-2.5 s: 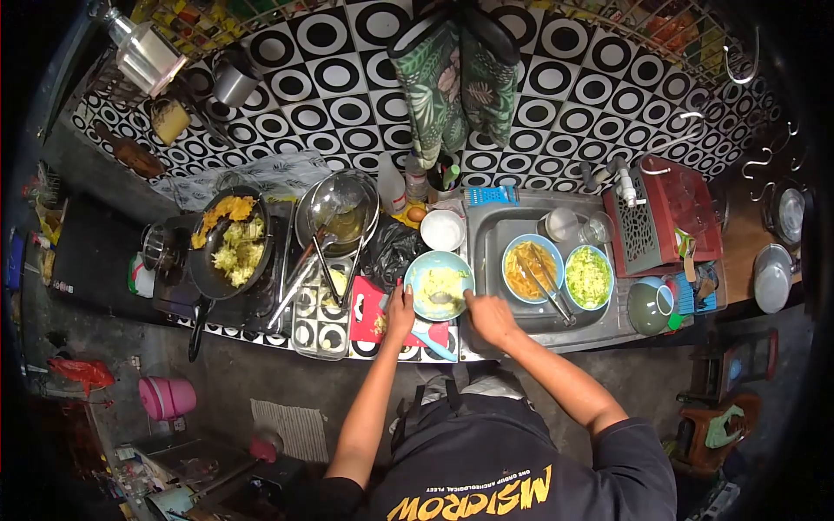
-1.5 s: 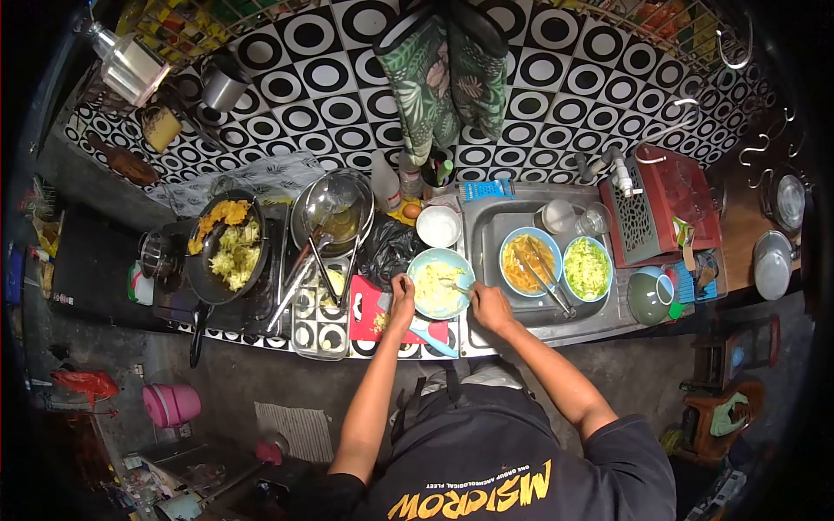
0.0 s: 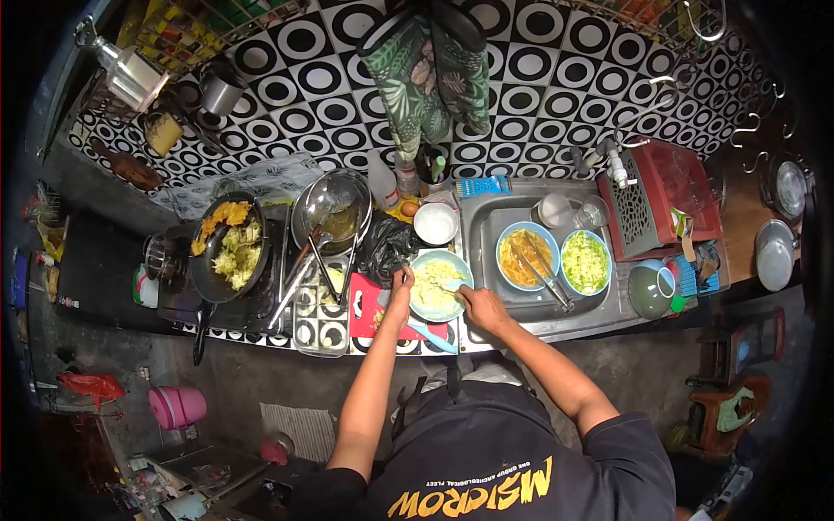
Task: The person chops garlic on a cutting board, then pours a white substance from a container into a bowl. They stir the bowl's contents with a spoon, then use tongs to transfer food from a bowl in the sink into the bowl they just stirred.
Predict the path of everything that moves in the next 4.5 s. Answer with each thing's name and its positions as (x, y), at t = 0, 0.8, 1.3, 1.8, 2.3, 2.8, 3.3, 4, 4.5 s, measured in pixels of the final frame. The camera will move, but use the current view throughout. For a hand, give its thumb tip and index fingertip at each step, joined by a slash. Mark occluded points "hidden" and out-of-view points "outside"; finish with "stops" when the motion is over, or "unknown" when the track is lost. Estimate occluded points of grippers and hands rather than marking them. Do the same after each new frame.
metal spoon: (450, 290) (438, 309) (433, 288) (448, 284) (441, 305) (447, 319) (444, 301) (447, 312) (442, 322)
left hand: (408, 268)/(410, 267) (381, 277)/(389, 277) (382, 281)/(388, 280) (390, 283)/(400, 282) (384, 286)/(384, 285) (386, 286)/(394, 285) (390, 287)/(395, 283) (391, 284)/(399, 283) (387, 281)/(401, 278)
right hand: (459, 296)/(463, 295) (465, 318)/(463, 313) (461, 302)/(455, 293) (466, 298)/(458, 290) (462, 318)/(464, 316) (460, 325)/(461, 321) (468, 315)/(468, 311) (458, 317)/(468, 319) (452, 323)/(459, 326)

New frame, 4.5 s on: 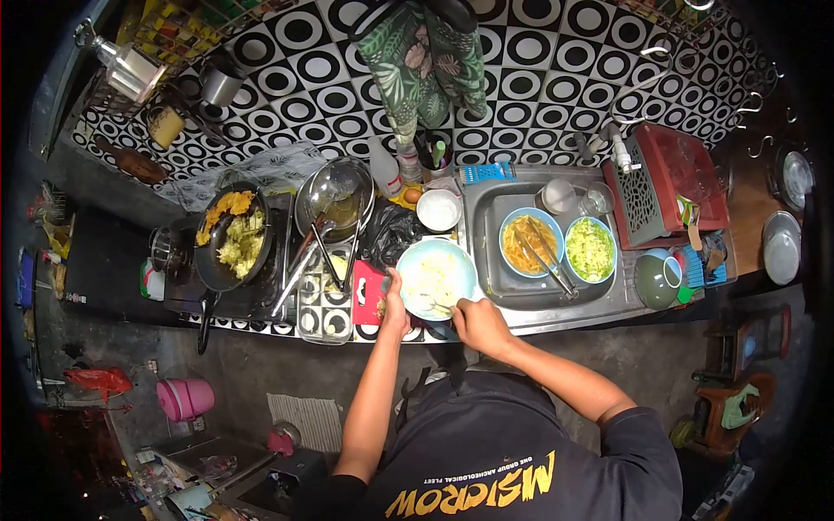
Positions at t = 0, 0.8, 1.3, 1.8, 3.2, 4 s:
metal spoon: (443, 307) (444, 286) (456, 306) (467, 280) (460, 276) (448, 290)
right hand: (453, 308)/(461, 312) (465, 293)/(465, 290) (469, 307)/(474, 306) (485, 298)/(486, 294) (481, 293)/(480, 288) (459, 297)/(469, 298)

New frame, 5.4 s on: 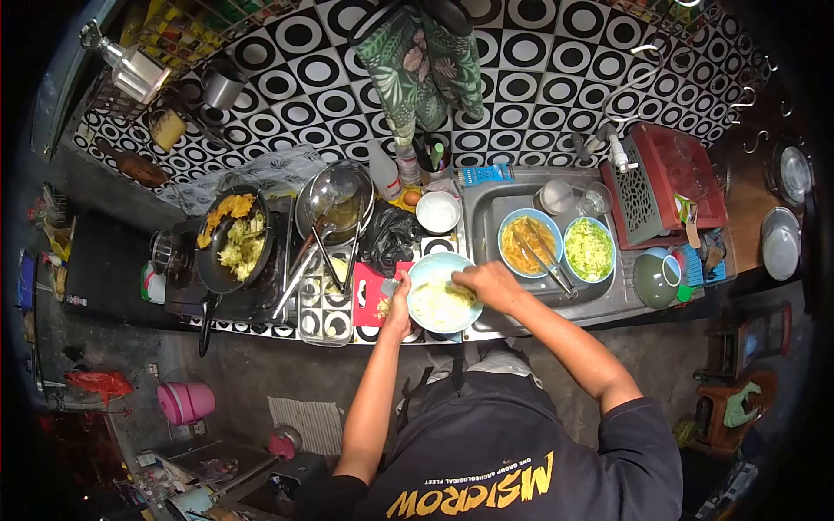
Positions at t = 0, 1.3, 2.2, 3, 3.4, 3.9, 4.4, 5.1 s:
light blue bowl of pale batter: (444, 292) (436, 280) (437, 283) (440, 290) (433, 278) (432, 273) stops
metal spoon: (451, 283) (455, 276) (459, 302) (443, 290) (452, 288) (446, 290) (456, 279) (459, 278)
left hand: (400, 269)/(417, 271) (389, 275)/(402, 270) (390, 273)/(405, 270) (395, 272)/(410, 272) (387, 271)/(397, 268) (387, 268)/(389, 266) (390, 264)/(393, 262) (403, 263)/(400, 261)
right hand: (462, 285)/(458, 282) (467, 285)/(477, 288) (474, 296)/(485, 299) (465, 293)/(461, 289) (470, 301)/(471, 297) (455, 303)/(462, 305) (466, 290)/(472, 293) (469, 280)/(474, 284)

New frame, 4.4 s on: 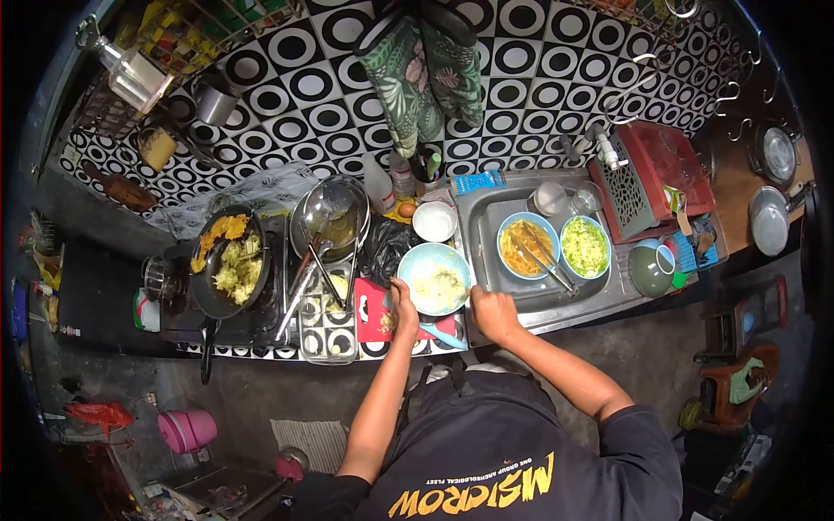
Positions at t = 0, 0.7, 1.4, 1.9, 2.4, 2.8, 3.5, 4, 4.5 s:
metal tongs: (543, 260) (543, 260) (543, 260) (543, 260) (543, 260) (543, 261) (577, 252) (622, 266) (610, 265)
left hand: (392, 277)/(393, 275) (404, 276)/(400, 274) (416, 346)/(415, 351) (415, 419)/(421, 426) (534, 347)/(537, 356) (549, 280)/(545, 280) (600, 273)/(597, 275) (579, 274)/(571, 279) (573, 272)/(562, 271)
right hand: (471, 297)/(477, 300) (472, 287)/(476, 290) (523, 328)/(521, 338) (581, 380)/(584, 380) (601, 326)/(602, 334) (573, 275)/(572, 268) (603, 271)/(595, 273) (642, 285)/(645, 278) (629, 285)/(632, 281)

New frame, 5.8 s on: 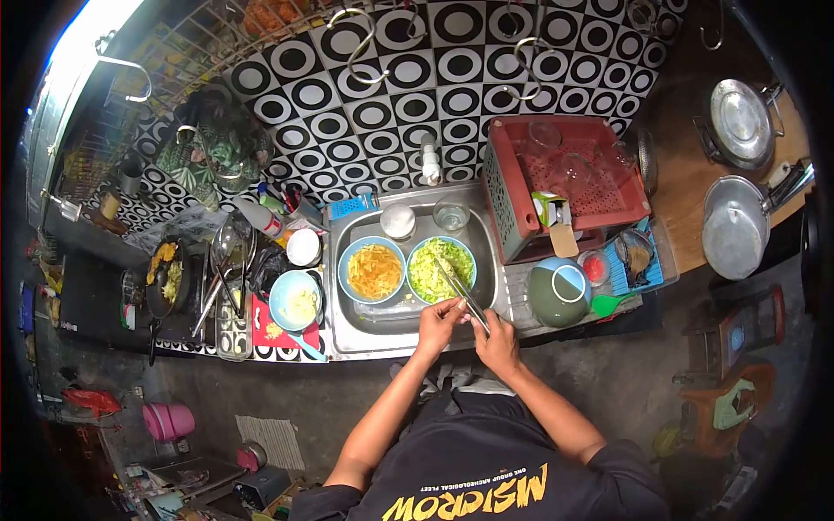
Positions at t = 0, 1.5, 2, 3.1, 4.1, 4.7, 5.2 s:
metal tongs: (460, 289) (306, 310) (305, 311) (432, 300) (466, 288) (465, 294) (426, 297)
clump of chopped green cabbage: hidden hidden hidden hidden hidden (443, 264) (397, 266)
left hand: (463, 302)/(468, 302) (297, 325)/(307, 325) (299, 325)/(307, 324) (417, 314)/(423, 318) (470, 299)/(468, 304) (470, 307)/(470, 310) (429, 313)/(431, 315)
right hand: (475, 321)/(483, 320) (304, 339)/(314, 335) (304, 340)/(310, 337) (427, 336)/(446, 324) (476, 311)/(484, 313) (478, 321)/(484, 321) (439, 328)/(445, 325)

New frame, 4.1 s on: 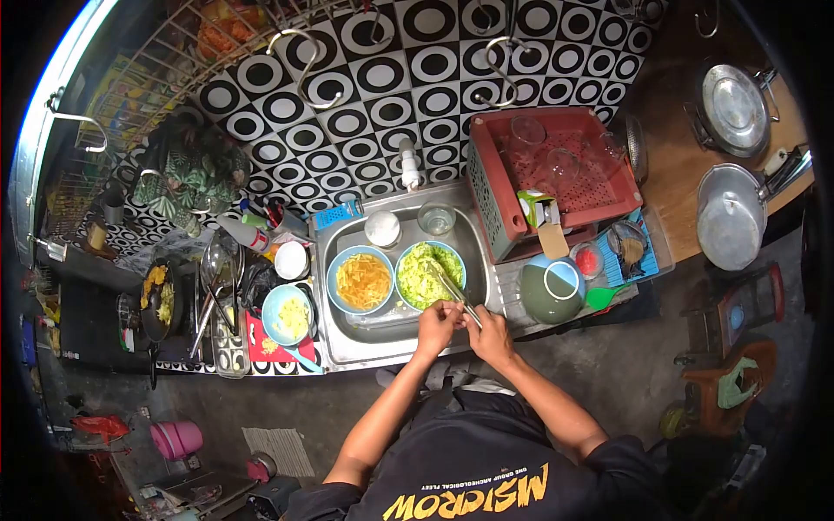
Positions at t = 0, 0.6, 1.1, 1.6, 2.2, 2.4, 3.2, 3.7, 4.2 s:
metal tongs: (456, 292) (456, 300) (411, 308) (310, 328) (287, 332) (286, 328) (285, 330) (311, 322) (425, 293)
clump of chopped green cabbage: hidden (431, 271) (384, 276) (291, 309) (274, 314) (274, 314) hidden hidden hidden
left hand: (460, 304)/(460, 309) (461, 313)/(461, 316) (419, 322)/(422, 324) (325, 342)/(329, 341) (301, 348)/(307, 347) (300, 346)/(307, 346) (303, 349)/(308, 347) (323, 341)/(326, 339) (426, 318)/(426, 317)
right hand: (467, 317)/(476, 318) (470, 327)/(476, 326) (431, 337)/(436, 333) (332, 353)/(338, 350) (301, 359)/(312, 355) (299, 357)/(309, 354) (297, 357)/(308, 354) (332, 352)/(343, 340) (430, 333)/(448, 318)

